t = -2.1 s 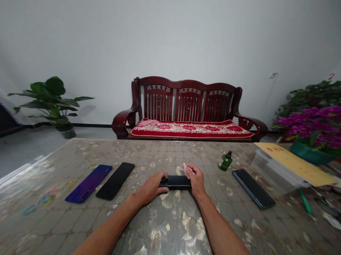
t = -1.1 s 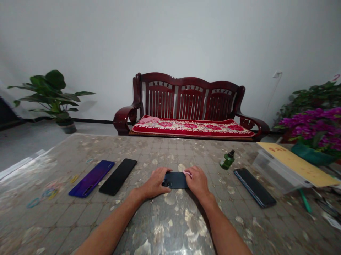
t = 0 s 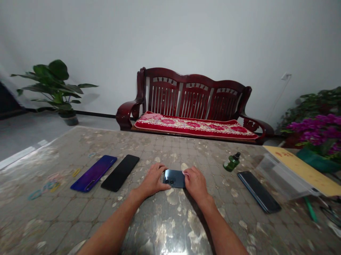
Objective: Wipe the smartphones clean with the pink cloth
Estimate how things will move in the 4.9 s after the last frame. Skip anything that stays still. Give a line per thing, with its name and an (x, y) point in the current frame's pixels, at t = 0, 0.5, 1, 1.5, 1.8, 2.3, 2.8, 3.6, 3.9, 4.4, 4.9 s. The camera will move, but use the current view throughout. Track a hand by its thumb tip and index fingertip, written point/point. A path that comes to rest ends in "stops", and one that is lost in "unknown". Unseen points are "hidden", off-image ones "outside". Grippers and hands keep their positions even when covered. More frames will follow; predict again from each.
dark blue smartphone: (179, 179) (179, 179) (178, 178) (175, 172) (178, 176) (196, 178) (257, 184) (256, 186) (255, 186) (263, 190) (263, 190)
small pink cloth: (185, 173) (192, 171) (198, 172) (198, 172) (198, 172) (198, 172) (198, 172) (198, 172) (198, 172) (198, 172) (191, 174)
left hand: (168, 187)/(168, 171) (168, 187)/(168, 171) (169, 187)/(169, 172) (165, 172)/(167, 171) (170, 162)/(168, 167) (176, 160)/(177, 165) (165, 168)/(167, 168) (165, 169)/(167, 168) (165, 169)/(167, 168) (157, 170)/(160, 165) (126, 177)/(128, 165)
right hand: (186, 175)/(182, 175) (195, 171)/(190, 172) (180, 187)/(177, 173) (179, 173)/(179, 174) (182, 166)/(180, 168) (196, 185)/(198, 164) (251, 184)/(258, 172) (249, 186)/(258, 176) (249, 187)/(257, 175) (205, 177)/(207, 166) (190, 177)/(190, 165)

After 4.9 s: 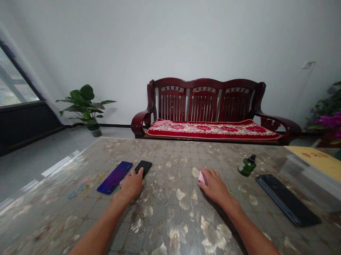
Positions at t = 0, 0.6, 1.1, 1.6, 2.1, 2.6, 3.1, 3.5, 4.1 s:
dark teal smartphone with black screen: (137, 174) (137, 171) (157, 171) (183, 178) (183, 181) (185, 186) (184, 188) (187, 192) (191, 184)
small pink cloth: (202, 178) (203, 174) (213, 170) (208, 170) (190, 187) (191, 184) (191, 182) (201, 162) (206, 166)
left hand: (141, 181)/(143, 170) (134, 177)/(139, 172) (157, 172)/(160, 170) (175, 168)/(189, 173) (179, 170)/(188, 178) (180, 173)/(191, 182) (180, 173)/(192, 186) (182, 172)/(198, 191) (188, 187)/(189, 177)
right hand: (201, 182)/(201, 169) (206, 178)/(201, 169) (208, 170)/(208, 166) (203, 172)/(202, 165) (192, 189)/(183, 183) (194, 186)/(185, 180) (195, 183)/(186, 177) (199, 163)/(195, 160) (207, 167)/(203, 162)

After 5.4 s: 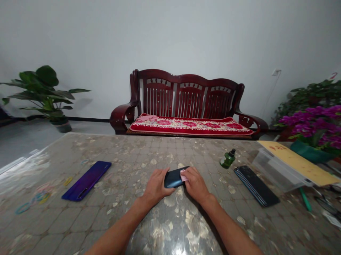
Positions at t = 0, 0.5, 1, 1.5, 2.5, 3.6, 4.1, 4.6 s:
small pink cloth: (183, 176) (178, 181) (185, 176) (185, 172) (174, 170) (168, 182) (186, 173) (185, 168)
left hand: (171, 188)/(171, 169) (172, 190)/(170, 169) (168, 193)/(167, 172) stops
right hand: (187, 178)/(180, 176) (182, 185)/(176, 182) (186, 176)/(182, 175) (185, 174)/(180, 175) (174, 170)/(171, 172) (173, 181)/(168, 184) (189, 174)/(184, 176) (188, 168)/(184, 170)

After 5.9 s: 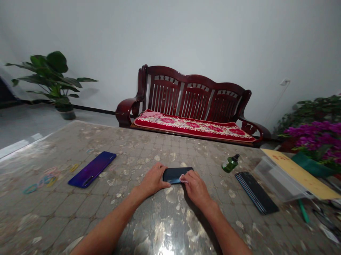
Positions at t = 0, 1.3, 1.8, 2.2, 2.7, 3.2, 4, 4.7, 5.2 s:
dark teal smartphone with black screen: (178, 176) (178, 176) (178, 176) (180, 170) (177, 168) (177, 170) stops
small pink cloth: (183, 178) (189, 171) (190, 167) (191, 161) (189, 156) (191, 157) (188, 164) (181, 164) (176, 164)
left hand: (169, 184)/(168, 171) (169, 185)/(169, 173) (169, 185)/(169, 175) (169, 170)/(166, 171) (166, 161)/(169, 161) (169, 181)/(171, 164) (170, 180)/(170, 168) (165, 184)/(168, 166) (166, 184)/(167, 163)
right hand: (186, 180)/(181, 182) (190, 171)/(186, 170) (189, 166)/(187, 164) (189, 158)/(188, 157) (188, 153)/(187, 153) (191, 154)/(191, 153) (190, 164)/(186, 164) (183, 164)/(179, 166) (177, 164)/(174, 166)

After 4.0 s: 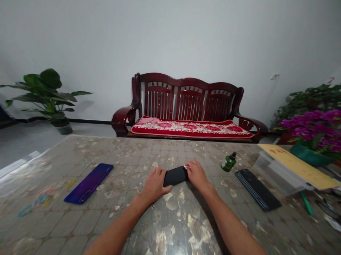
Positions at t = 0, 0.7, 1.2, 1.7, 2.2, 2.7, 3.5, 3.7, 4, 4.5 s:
small pink cloth: (186, 167) (180, 168) (174, 169) (162, 173) (165, 181) (183, 175) (189, 172) (186, 167) (185, 172) (176, 171)
left hand: (169, 186)/(168, 174) (165, 190)/(166, 171) (165, 191)/(166, 168) (166, 191)/(165, 167) (166, 190)/(165, 168) stops
right hand: (188, 167)/(185, 168) (181, 167)/(178, 170) (176, 169)/(172, 171) (167, 175)/(163, 179) (167, 182)/(163, 186) (185, 176)/(181, 178) (191, 171)/(188, 173) (189, 166)/(185, 169) (189, 172)/(185, 174) (179, 172)/(175, 174)

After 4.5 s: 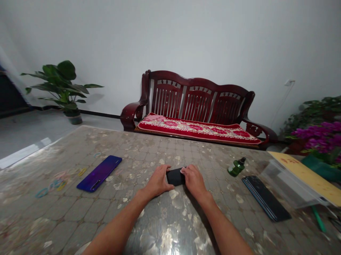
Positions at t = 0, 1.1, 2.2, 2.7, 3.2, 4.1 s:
dark teal smartphone with black screen: (181, 176) (182, 175) (183, 175) (182, 171) stops
small pink cloth: (183, 171) (168, 179) (181, 178) (195, 167) (198, 164) (195, 159)
left hand: (171, 188)/(172, 169) (169, 185)/(172, 168) (171, 186)/(173, 174) (172, 178)/(172, 174) (171, 175)/(170, 174) (169, 173)/(175, 164)
right hand: (185, 171)/(181, 173) (171, 180)/(167, 184) (186, 179)/(180, 181) (197, 170)/(193, 167) (199, 165)/(196, 163) (196, 157)/(196, 156)

